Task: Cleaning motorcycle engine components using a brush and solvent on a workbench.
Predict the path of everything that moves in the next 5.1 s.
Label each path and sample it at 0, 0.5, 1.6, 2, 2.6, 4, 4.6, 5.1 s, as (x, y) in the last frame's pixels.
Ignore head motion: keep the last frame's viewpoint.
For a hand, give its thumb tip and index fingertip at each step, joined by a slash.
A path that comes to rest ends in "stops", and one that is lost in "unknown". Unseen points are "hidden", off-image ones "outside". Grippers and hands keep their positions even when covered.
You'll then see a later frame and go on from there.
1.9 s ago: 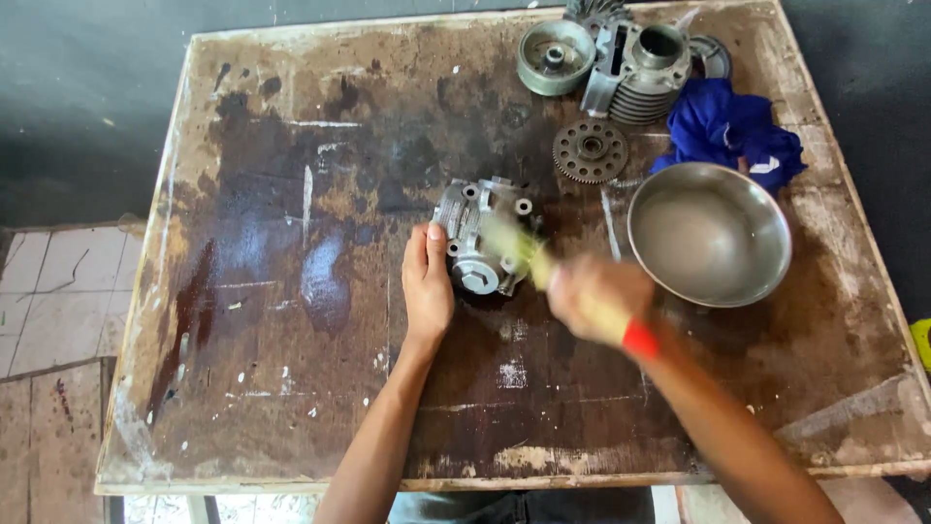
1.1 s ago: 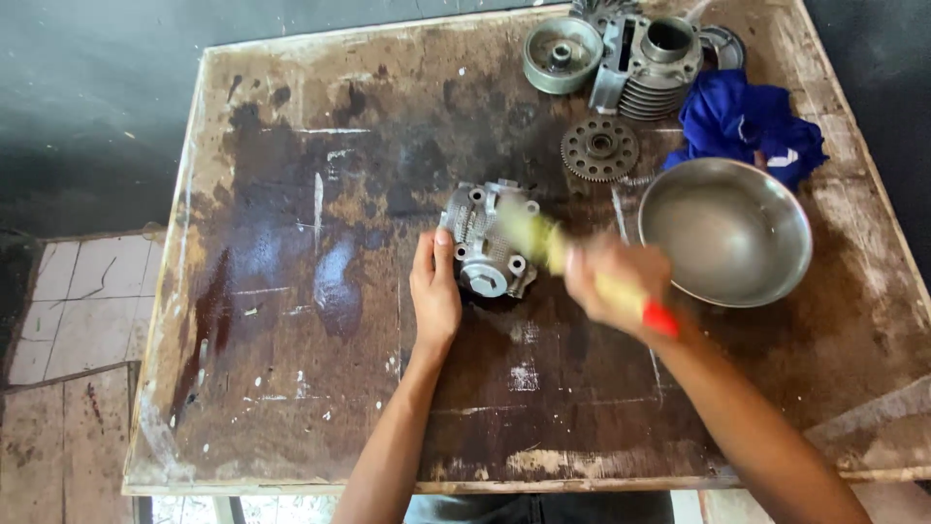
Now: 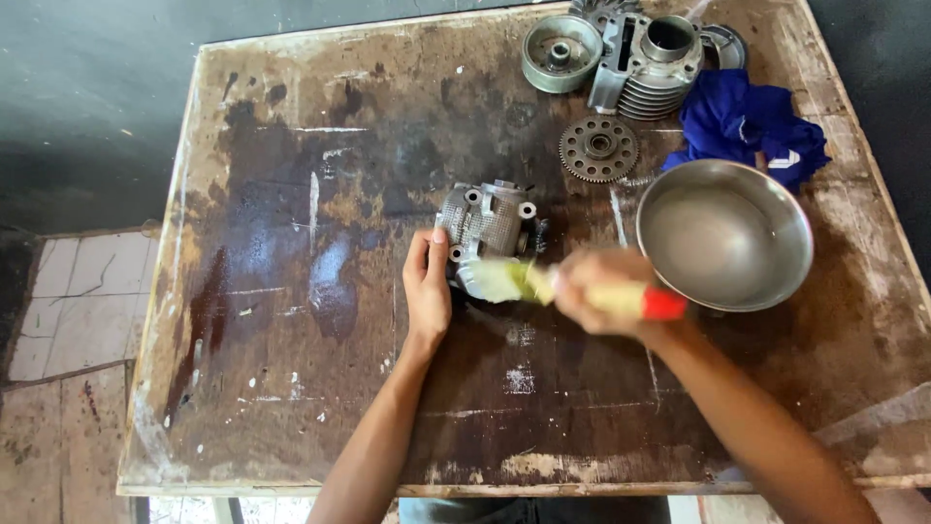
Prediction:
yellow paintbrush with red tip: (570, 290) (608, 252) (600, 272) (617, 247) (624, 283) (615, 265) (607, 271) (609, 291)
silver engine cylinder head: (486, 239) (489, 243) (488, 241) (496, 236) (503, 223) (503, 221) (497, 221) (505, 226)
left hand: (436, 235)/(449, 245) (445, 222)/(449, 246) (486, 302)/(465, 200) (505, 308)/(473, 205) (535, 286)/(478, 204) (531, 280)/(470, 205) (528, 284)/(470, 209) (527, 287)/(474, 211)
right hand: (557, 282)/(577, 294) (594, 243)/(602, 258) (587, 257)/(601, 273) (597, 247)/(607, 262) (607, 259)/(618, 275) (611, 260)/(616, 277) (603, 261)/(614, 270) (602, 273)/(614, 287)

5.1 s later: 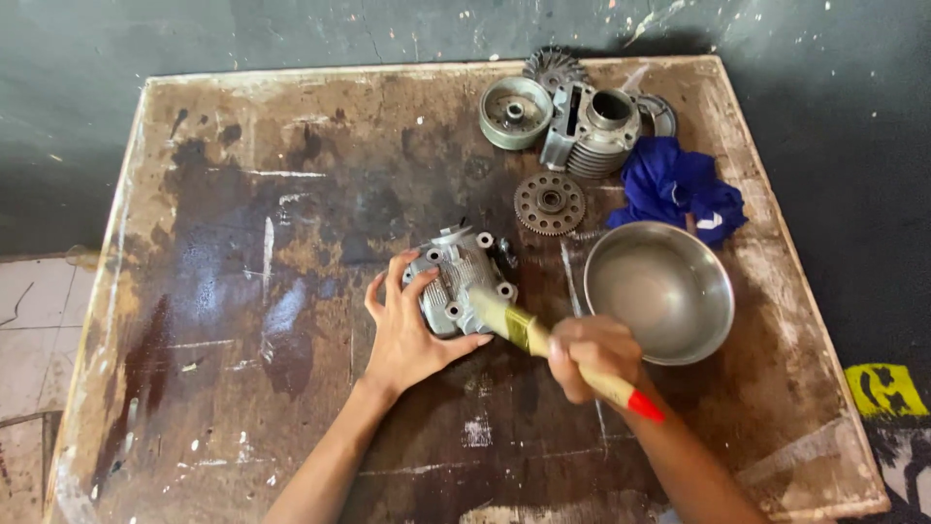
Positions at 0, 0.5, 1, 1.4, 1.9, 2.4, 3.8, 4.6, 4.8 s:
yellow paintbrush with red tip: (561, 352) (576, 324) (557, 323) (559, 347) (564, 311) (556, 337) (563, 319) (552, 262) (550, 266)
silver engine cylinder head: (461, 282) (462, 281) (457, 283) (456, 287) (457, 284) (454, 286) (457, 289) (463, 266) (460, 257)
left hand: (483, 342)/(430, 269) (474, 343)/(424, 273) (477, 340)/(426, 270) (477, 347)/(425, 278) (476, 346)/(426, 276) (477, 348)/(427, 275) (467, 351)/(426, 283) (458, 324)/(435, 248) (461, 314)/(434, 242)
right hand: (555, 334)/(567, 348) (571, 311)/(580, 327) (557, 309)/(562, 322) (560, 325)/(568, 341) (550, 307)/(559, 322) (552, 316)/(560, 325) (559, 303)/(570, 314) (541, 248)/(553, 261) (541, 257)/(552, 268)

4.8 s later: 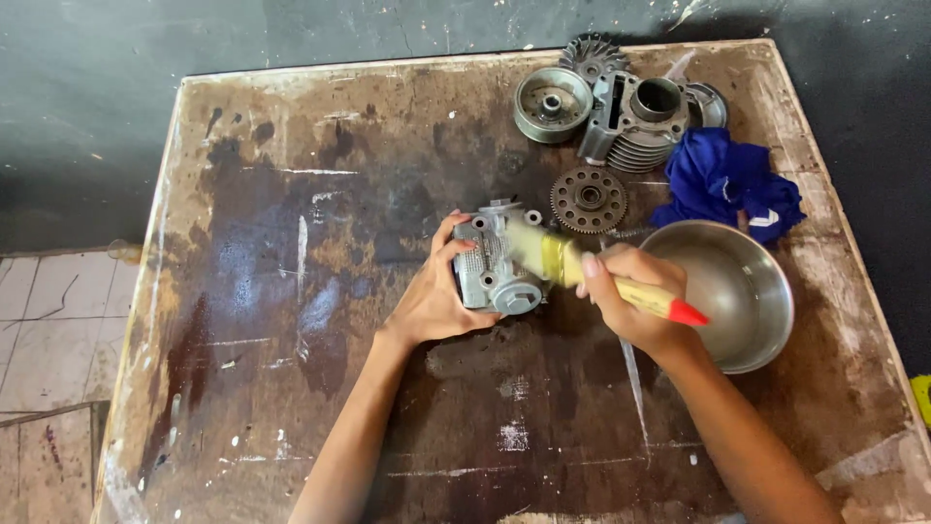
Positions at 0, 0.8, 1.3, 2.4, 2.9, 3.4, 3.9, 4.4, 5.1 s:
yellow paintbrush with red tip: (599, 274) (598, 251) (597, 286) (618, 224) (609, 226) (591, 249) (582, 281) (597, 282) (583, 261)
left hand: (498, 318)/(473, 244) (507, 298)/(475, 229) (509, 295)/(478, 229) (506, 286)/(469, 224) (504, 291)/(471, 223) (503, 290)/(472, 221) (504, 291)/(473, 221) (499, 292)/(474, 221) (499, 276)/(475, 222)
right hand: (589, 264)/(601, 276) (581, 242)/(586, 250) (594, 273)/(602, 283) (595, 207)/(606, 231) (590, 208)/(602, 230) (573, 228)/(582, 246) (569, 255)/(580, 274) (576, 266)/(583, 280) (566, 238)/(579, 253)

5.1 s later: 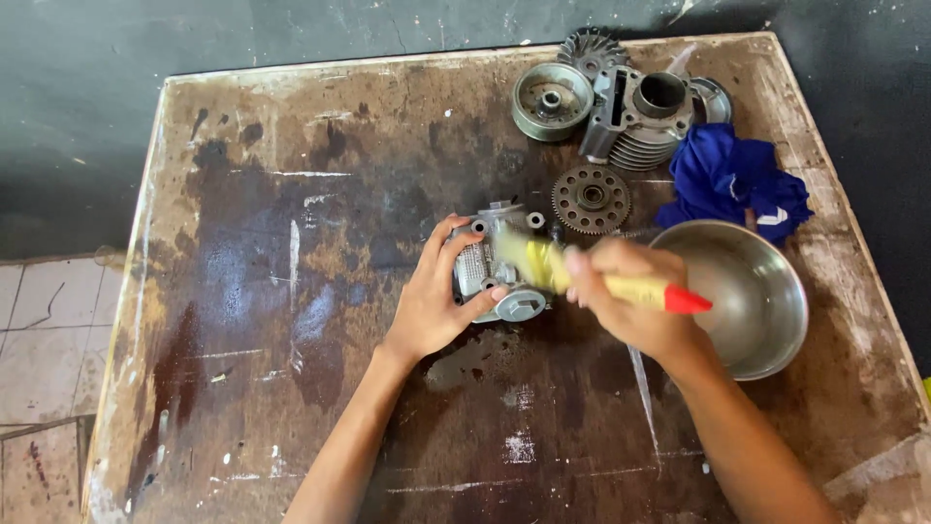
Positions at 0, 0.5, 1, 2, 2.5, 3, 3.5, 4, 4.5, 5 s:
yellow paintbrush with red tip: (594, 278) (601, 264) (619, 242) (598, 298) (599, 273) (536, 252) (532, 242) (539, 286) (565, 336) (627, 319)
left hand: (503, 292)/(477, 236) (502, 292)/(474, 235) (501, 292)/(475, 234) (500, 295)/(474, 236) (506, 304)/(458, 218) (502, 305)/(461, 219) (506, 309)/(461, 218) (503, 313)/(458, 221) (506, 332)/(460, 219) (510, 322)/(464, 222)
right hand: (575, 254)/(589, 268) (582, 242)/(595, 260) (600, 221)/(608, 245) (582, 281)/(594, 296) (574, 265)/(590, 281) (506, 249)/(538, 263) (507, 246)/(533, 265) (522, 271)/(554, 292) (540, 325)/(563, 338) (610, 320)/(617, 337)

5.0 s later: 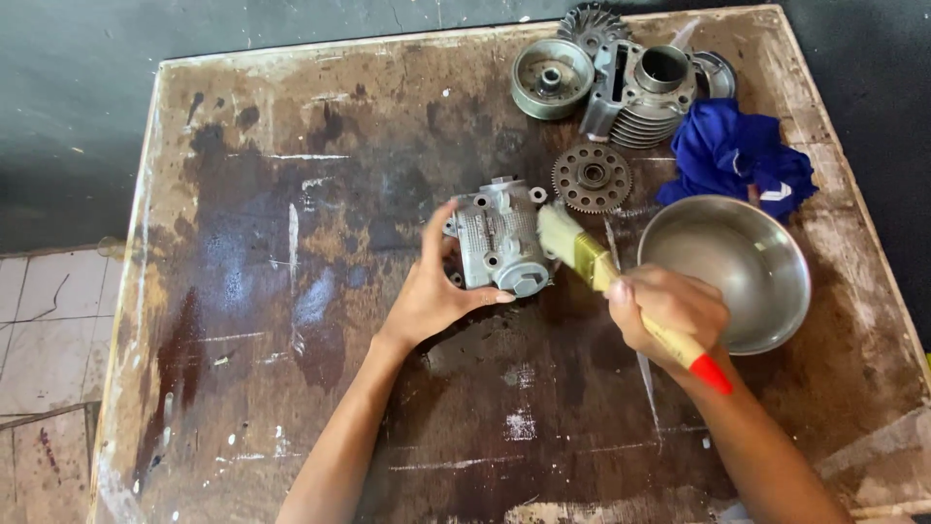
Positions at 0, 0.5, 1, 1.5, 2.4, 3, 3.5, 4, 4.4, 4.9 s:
yellow paintbrush with red tip: (626, 294) (593, 325) (600, 328) (604, 259) (592, 236) (661, 250) (817, 274) (782, 240) (576, 277) (579, 277)
silver engine cylinder head: (499, 240) (493, 234) (500, 231) (489, 224) (482, 243) (482, 250) (494, 250) (486, 249) stops
left hand: (510, 300)/(462, 201) (493, 264)/(491, 251) (475, 228)/(492, 234) (430, 180)/(462, 189) (432, 258)/(465, 241) (476, 332)/(476, 223) (520, 310)/(485, 249) (512, 304)/(467, 227) (519, 290)/(454, 219) (516, 292)/(457, 217)
right hand: (608, 295)/(616, 312) (591, 306)/(609, 326) (593, 305)/(611, 322) (593, 246)/(601, 255) (580, 220)/(590, 234) (653, 227)/(664, 246) (795, 249)/(797, 271) (796, 210)/(797, 242) (568, 254)/(582, 262) (567, 250)/(583, 265)

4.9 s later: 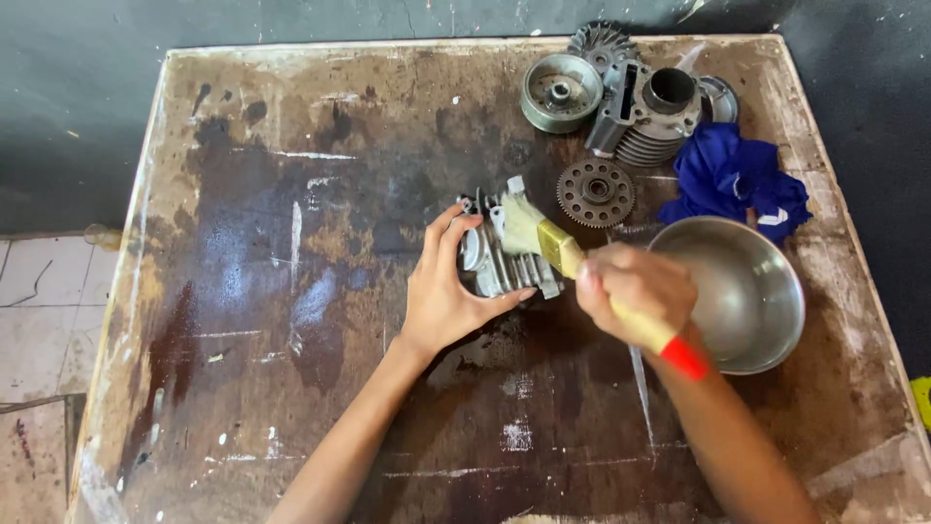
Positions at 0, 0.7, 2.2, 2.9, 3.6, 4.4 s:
yellow paintbrush with red tip: (596, 282) (617, 314) (606, 237) (596, 279) (645, 244) (646, 260)
left hand: (529, 294)/(474, 218) (527, 300)/(481, 220) (529, 305)/(472, 202) (527, 300)/(463, 200) stops
right hand: (587, 255)/(601, 271) (605, 286)/(626, 308) (583, 226)/(584, 247) (585, 248)/(602, 273) (641, 227)/(650, 253) (620, 245)/(640, 269)

